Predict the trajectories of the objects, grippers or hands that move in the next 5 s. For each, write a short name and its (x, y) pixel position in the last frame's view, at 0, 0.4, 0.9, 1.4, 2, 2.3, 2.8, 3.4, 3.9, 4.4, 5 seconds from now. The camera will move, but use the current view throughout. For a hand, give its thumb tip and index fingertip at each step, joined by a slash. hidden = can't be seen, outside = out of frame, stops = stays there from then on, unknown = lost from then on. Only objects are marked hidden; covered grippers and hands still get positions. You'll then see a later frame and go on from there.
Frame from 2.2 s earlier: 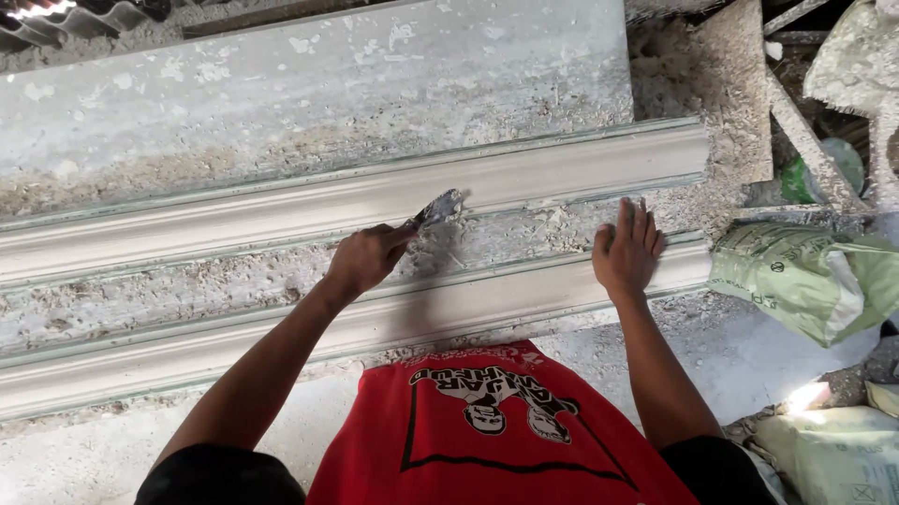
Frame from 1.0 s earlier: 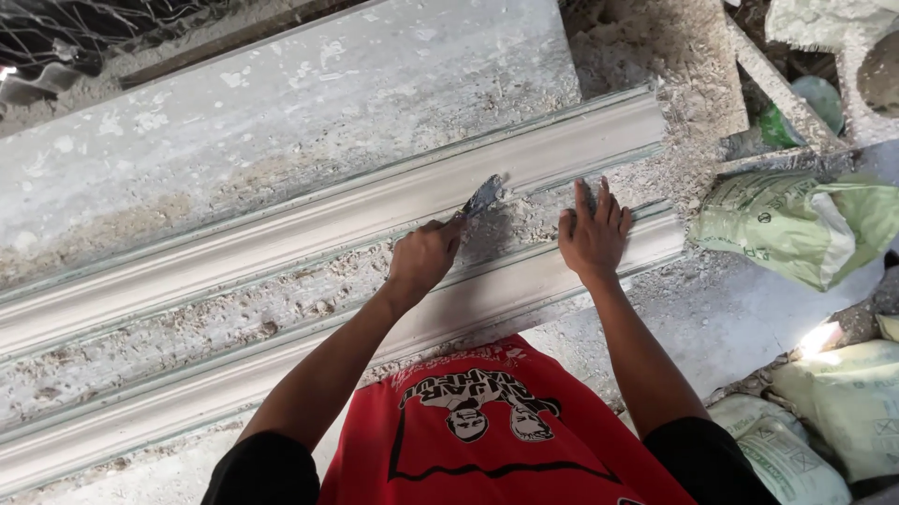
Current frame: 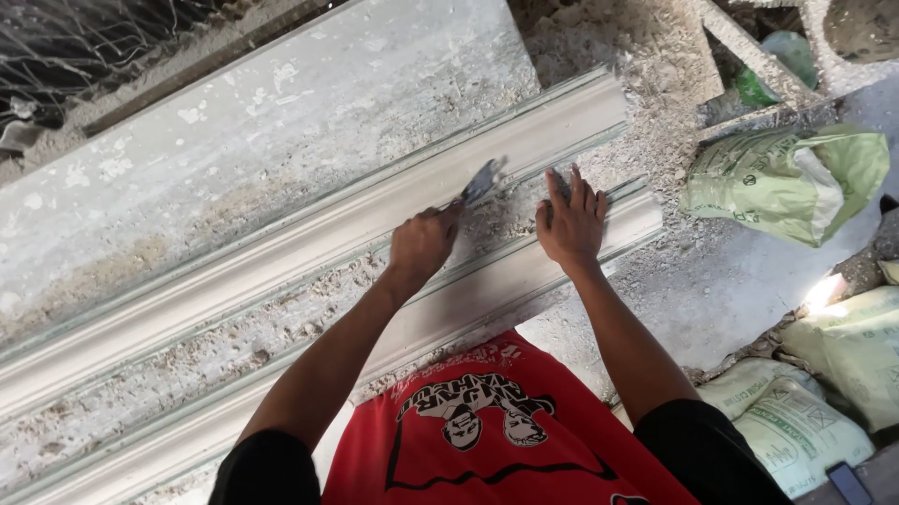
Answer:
metal putty knife with purple and yellow handle: (469, 194) (497, 181) (528, 163) (552, 153) (576, 138) (577, 138) (559, 25) (412, 122) (320, 353) (246, 494) outside
left hand: (457, 223)/(461, 208) (484, 212)/(488, 201) (514, 197)/(513, 192) (542, 184)/(541, 178) (566, 170)/(571, 161) (571, 167)/(574, 159) (541, 51)/(558, 4) (396, 145)/(396, 118) (331, 377)/(311, 354) (247, 494)/(221, 480) outside
right hand: (541, 205)/(550, 169) (544, 207)/(551, 169) (544, 210)/(553, 172) (545, 206)/(552, 172) (534, 211)/(559, 175) (527, 215)/(557, 177) (543, 204)/(549, 168) (535, 193)/(539, 160) (525, 195)/(528, 163) (328, 337)/(325, 330) outside

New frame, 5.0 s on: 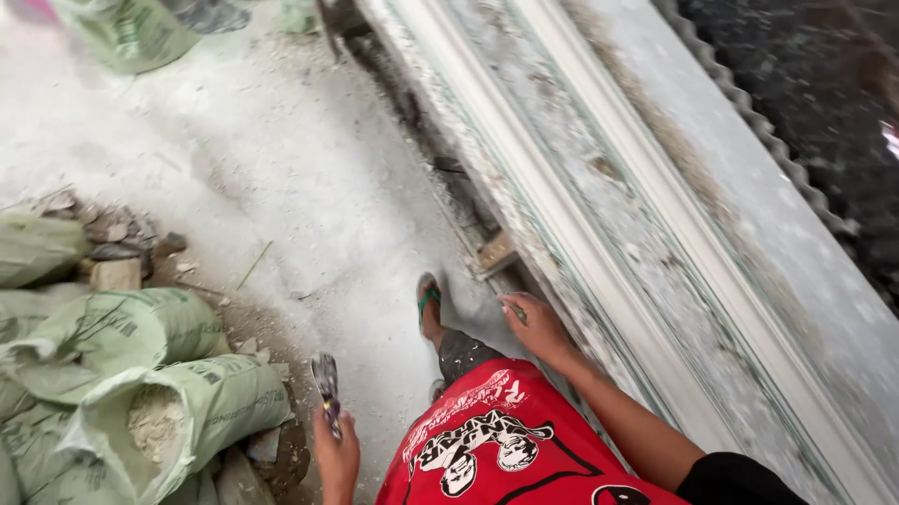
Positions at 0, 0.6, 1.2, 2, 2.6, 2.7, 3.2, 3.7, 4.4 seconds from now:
metal putty knife with purple and yellow handle: (329, 396) (283, 93) outside outside outside outside (375, 11) outside outside
left hand: (344, 413)/(333, 405) (289, 105)/(288, 102) outside outside outside outside outside outside outside
right hand: (505, 309)/(502, 297) (389, 98)/(385, 96) (397, 58)/(397, 54) (409, 43)/(422, 39) outside outside (370, 12)/(383, 20) outside outside

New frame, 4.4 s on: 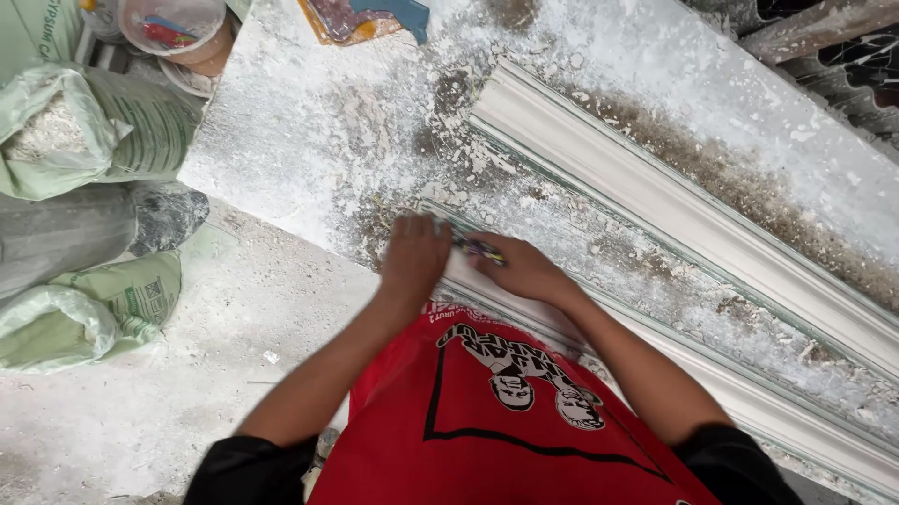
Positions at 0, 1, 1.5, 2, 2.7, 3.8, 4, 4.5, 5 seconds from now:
metal putty knife with purple and yellow handle: (471, 245) (508, 240) (503, 235) (449, 211) (454, 211) (517, 214) (489, 222) (558, 236) (506, 196)
left hand: (434, 245)/(438, 225) (450, 264)/(441, 229) (447, 264)/(440, 231) (442, 261)/(429, 227) (436, 258)/(427, 224) (505, 242)/(505, 220) (469, 236)/(468, 216) (543, 240)/(537, 231) (492, 200)/(488, 187)
right hand: (469, 260)/(465, 235) (521, 261)/(523, 240) (516, 255)/(518, 236) (463, 229)/(464, 216) (472, 231)/(472, 219) (529, 269)/(523, 250) (640, 318)/(663, 306) (641, 338)/(689, 350) (642, 332)/(692, 346)

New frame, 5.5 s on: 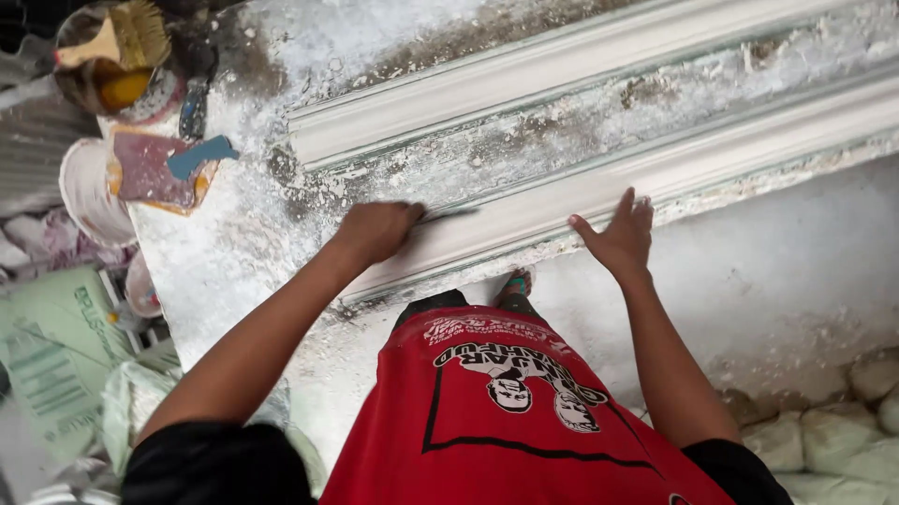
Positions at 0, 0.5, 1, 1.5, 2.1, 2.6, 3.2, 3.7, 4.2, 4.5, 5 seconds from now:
metal putty knife with purple and yellow handle: (438, 213) (460, 221) (407, 242) (433, 236) (493, 213) (487, 202) (452, 236) (612, 200) (642, 210) (666, 202) (622, 199)
left hand: (408, 228)/(418, 214) (422, 234)/(438, 220) (374, 257)/(385, 243) (411, 252)/(409, 238) (479, 229)/(479, 220) (480, 211)/(470, 215) (403, 257)/(431, 232) (589, 209)/(590, 201) (616, 221)/(627, 205) (652, 215)/(638, 209) (616, 208)/(598, 210)
right hand: (568, 223)/(634, 192) (558, 227)/(631, 202) (556, 233)/(625, 207) (555, 234)/(619, 209) (549, 235)/(609, 205) (545, 233)/(604, 205) (559, 236)/(621, 214) (682, 249)/(710, 223) (706, 229)/(782, 204) stops

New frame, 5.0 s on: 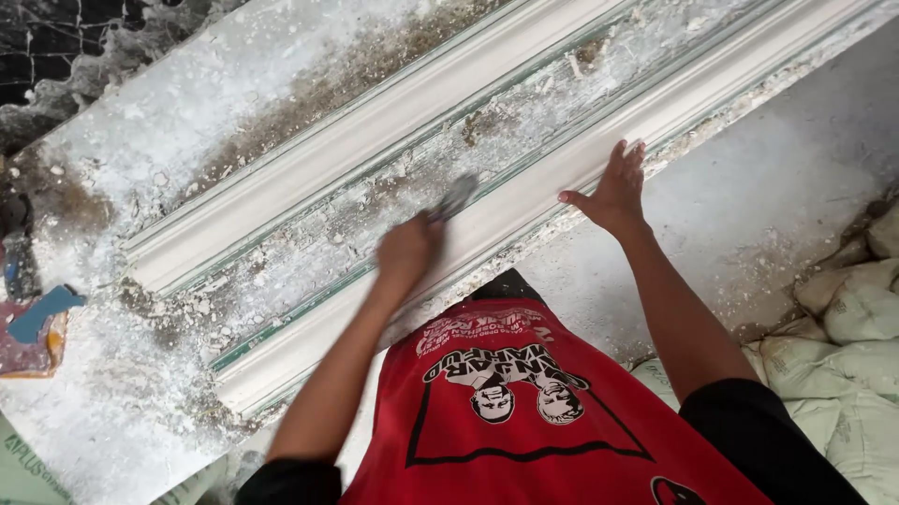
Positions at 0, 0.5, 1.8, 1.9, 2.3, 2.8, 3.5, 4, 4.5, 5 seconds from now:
metal putty knife with purple and yellow handle: (448, 205) (410, 231) (580, 133) (598, 120) (559, 165) (566, 167) (622, 129) (554, 155) (633, 137) (720, 82)
left hand: (440, 220)/(434, 222) (396, 259)/(394, 232) (556, 151)/(554, 152) (574, 141)/(571, 142) (519, 189)/(531, 165) (556, 183)/(545, 178) (613, 150)/(600, 146) (542, 179)/(522, 182) (594, 167)/(609, 143) (686, 109)/(699, 86)
right hand: (557, 196)/(627, 140) (558, 196)/(629, 139) (563, 191)/(629, 135) (565, 190)/(629, 133) (584, 194)/(654, 145) (678, 183)/(673, 160) (703, 125)/(788, 59) (704, 123)/(791, 64) (710, 123)/(793, 65) (716, 123)/(798, 64)

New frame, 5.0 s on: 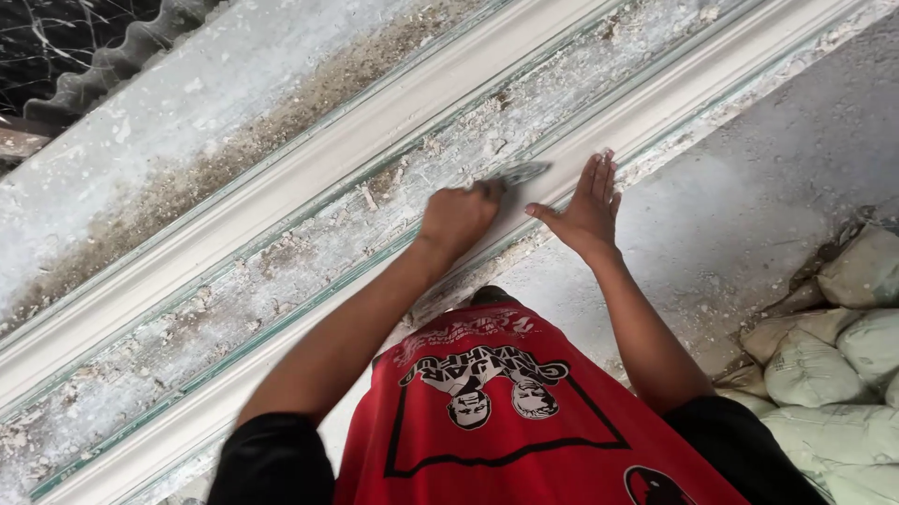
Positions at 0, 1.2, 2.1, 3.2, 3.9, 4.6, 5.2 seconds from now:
metal putty knife with purple and yellow handle: (510, 178) (582, 135) (527, 161) (561, 179) (619, 179) (684, 142) (670, 135)
left hand: (481, 203)/(492, 180) (553, 163)/(554, 149) (512, 186)/(503, 184) (541, 195)/(542, 171) (584, 205)/(593, 193) (650, 171)/(652, 168) (658, 155)/(641, 158)
right hand: (526, 210)/(600, 154) (529, 211)/(603, 156) (540, 209)/(612, 158) (667, 196)/(690, 159) (692, 177)/(772, 113) (697, 180)/(779, 115) (701, 175)/(783, 115)

